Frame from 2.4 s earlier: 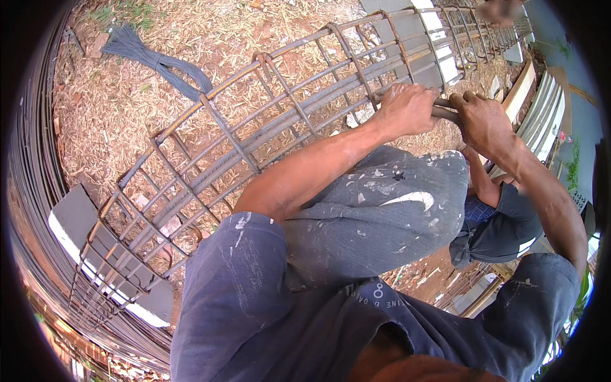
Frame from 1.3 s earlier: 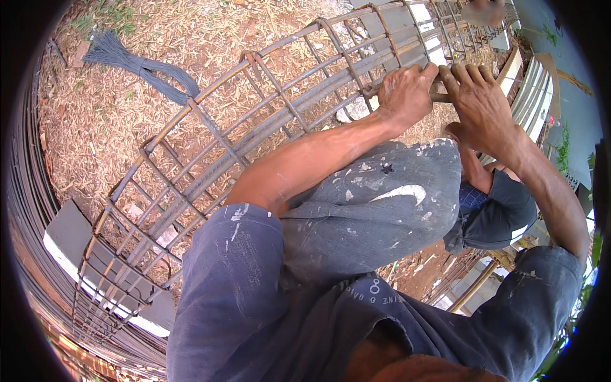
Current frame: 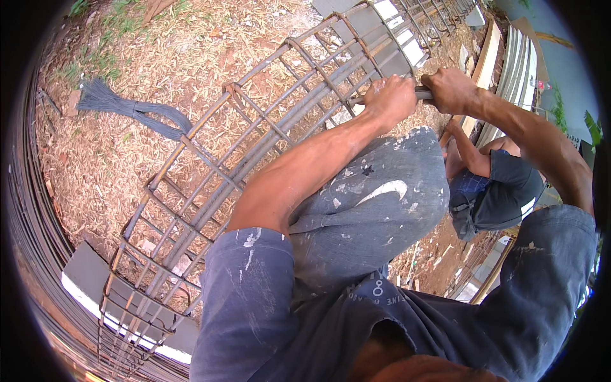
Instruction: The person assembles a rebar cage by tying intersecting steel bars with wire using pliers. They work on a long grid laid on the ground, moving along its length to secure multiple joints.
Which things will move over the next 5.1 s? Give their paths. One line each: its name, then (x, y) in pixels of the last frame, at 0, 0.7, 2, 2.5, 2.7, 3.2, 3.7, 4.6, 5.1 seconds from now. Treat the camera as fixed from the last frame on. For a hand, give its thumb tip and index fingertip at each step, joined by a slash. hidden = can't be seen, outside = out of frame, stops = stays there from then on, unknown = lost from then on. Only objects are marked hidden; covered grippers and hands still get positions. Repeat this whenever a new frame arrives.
long steel pliers: (412, 94) (390, 156) hidden hidden hidden hidden hidden hidden hidden
thin strand of tie wire: hidden hidden (443, 127) (435, 114) (443, 110) (441, 98) (438, 86) (433, 93) (429, 92)
left hand: (408, 103)/(407, 101) (382, 148)/(385, 146) (378, 35)/(381, 37) (378, 44)/(378, 43) (379, 39)/(374, 38) (381, 44)/(372, 39) (400, 35)/(386, 32) (406, 30)/(391, 35) (410, 52)/(400, 59)
right hand: (430, 104)/(433, 93) (395, 177)/(406, 163) (417, 83)/(408, 76) (406, 72)/(399, 70) (408, 72)/(401, 71) (406, 69)/(402, 71) (403, 55)/(398, 55) (394, 62)/(392, 61) (395, 63)/(390, 62)

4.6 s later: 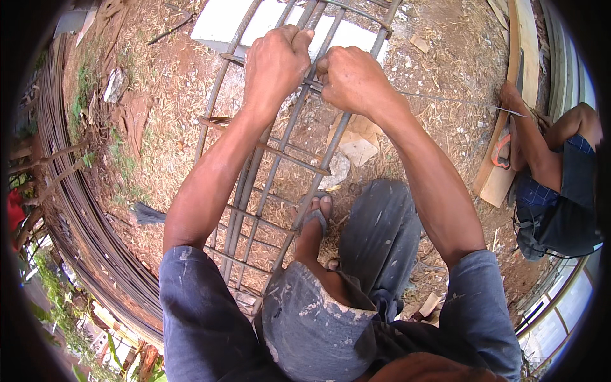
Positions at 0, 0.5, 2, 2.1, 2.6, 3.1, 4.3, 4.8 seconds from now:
thin strand of tie wire: (420, 96) (403, 108) (414, 93) (404, 108) (394, 102) (395, 98) (399, 106) (394, 104)
left hand: (305, 31)/(298, 53) (310, 86)/(311, 101) (292, 127)/(294, 98) (296, 131)/(294, 98) (295, 117)/(289, 90) (294, 110)/(295, 85) (290, 107)/(290, 97) (293, 88)/(293, 77)
right hand: (332, 85)/(333, 81) (332, 87)/(329, 86) (325, 89)/(324, 78) (325, 91)/(325, 81) (327, 85)/(329, 79) (318, 90)/(327, 78) (320, 90)/(318, 69) (323, 87)/(327, 79)

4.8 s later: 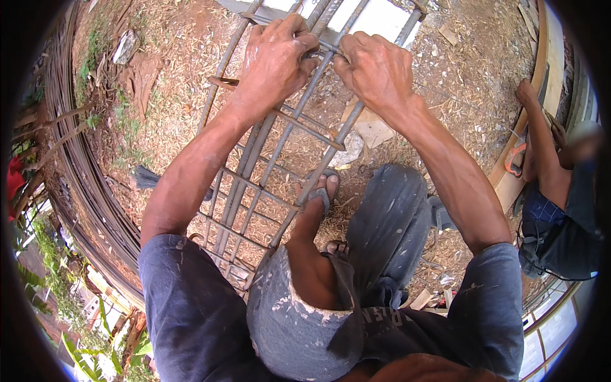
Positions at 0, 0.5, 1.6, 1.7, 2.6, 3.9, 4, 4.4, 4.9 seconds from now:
long steel pliers: hidden hidden hidden hidden hidden (442, 127) (443, 66) (376, 9) (371, 1)
thin strand of tie wire: (418, 86) (418, 55) (474, 96) (472, 94) (345, 34) outside outside outside outside
left hand: (312, 56)/(313, 44) (318, 54)/(328, 46) (333, 51)/(313, 14) (332, 54)/(307, 15) (333, 35)/(326, 18) (319, 18)/(318, 8) (316, 18)/(315, 8) (322, 21)/(325, 9) (323, 9)/(323, 3)
right hand: (344, 58)/(349, 51) (358, 43)/(360, 46) (378, 69)/(369, 60) (374, 68)/(364, 60) (358, 42)/(367, 46) (451, 158)/(439, 119) (476, 96)/(438, 55) outside outside

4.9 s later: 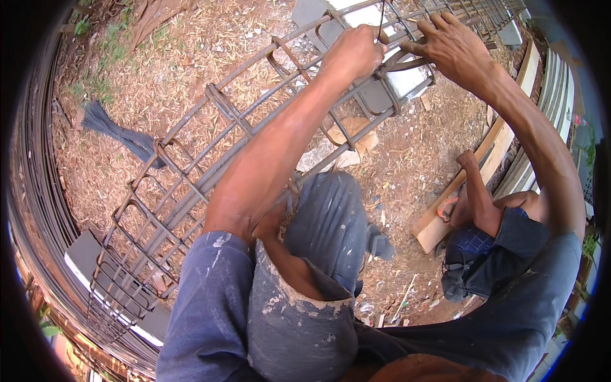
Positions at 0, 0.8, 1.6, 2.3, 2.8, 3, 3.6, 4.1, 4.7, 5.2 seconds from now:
long steel pliers: (409, 60) (406, 61) (381, 22) (437, 51) (446, 73) (455, 55) (433, 67) (405, 58) (439, 86) (439, 65)
thin strand of tie wire: (382, 19) (382, 22) hidden hidden (509, 77) hidden hidden hidden hidden (489, 62)
left hand: (381, 48)/(379, 43) (386, 51)/(378, 38) (388, 25)/(387, 13) (439, 71)/(432, 66) (448, 89)/(449, 76) (462, 76)/(448, 62) (434, 49)/(428, 42) (426, 46)/(420, 42) (452, 91)/(448, 79) (456, 86)/(449, 75)
right hand: (433, 49)/(404, 38) (440, 53)/(421, 47) unknown

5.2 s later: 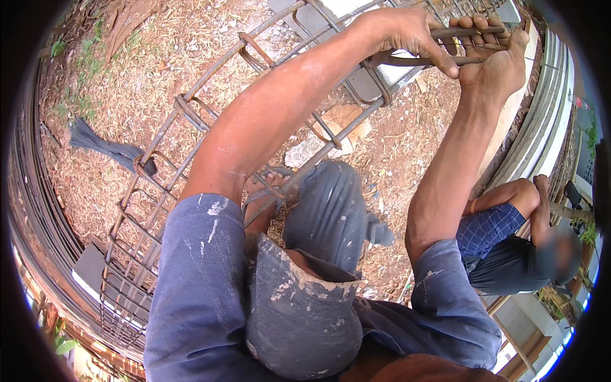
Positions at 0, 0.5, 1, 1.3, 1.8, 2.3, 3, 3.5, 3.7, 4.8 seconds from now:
long steel pliers: (434, 49) (424, 36) (442, 76) (453, 38) (441, 49) (437, 18) (431, 23) (429, 154) (400, 166) (284, 85)
thin strand of tie wire: (492, 46) (474, 18) (512, 113) (509, 20) (506, 25) hidden hidden (464, 139) (443, 136) (115, 154)
left hand: (454, 72)/(446, 59) (435, 32)/(436, 34) (443, 86)/(448, 59) (448, 66)/(438, 53) (451, 44)/(435, 23) (432, 36)/(426, 26) (425, 51)/(416, 27) (414, 169)/(408, 153) (376, 170)/(377, 149) (116, 172)/(144, 200)
right hand: (522, 44)/(490, 21) (505, 8)/outside (521, 84)/(499, 73) (531, 74)/(471, 0) (499, 2)/(474, 6) outside outside (469, 119)/(454, 109) (455, 138)/(444, 135) (343, 58)/(332, 69)

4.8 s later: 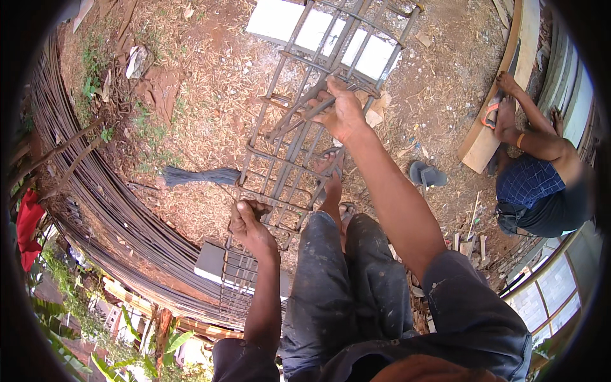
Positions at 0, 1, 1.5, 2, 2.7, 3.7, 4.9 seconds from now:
long steel pliers: (304, 113) (292, 120) stops
thin strand of tie wire: (232, 196) (399, 163) (451, 148) (445, 143) (426, 90) outside outside
left hand: (237, 203)/(254, 209) (379, 179)/(379, 166) (437, 134)/(427, 146) (427, 124)/(415, 125) (410, 75)/(411, 85) outside outside
right hand: (331, 81)/(332, 81) (425, 172)/(413, 162) (470, 158)/(460, 156) (459, 143)/(450, 139) (447, 101)/(436, 100) (440, 3)/outside outside

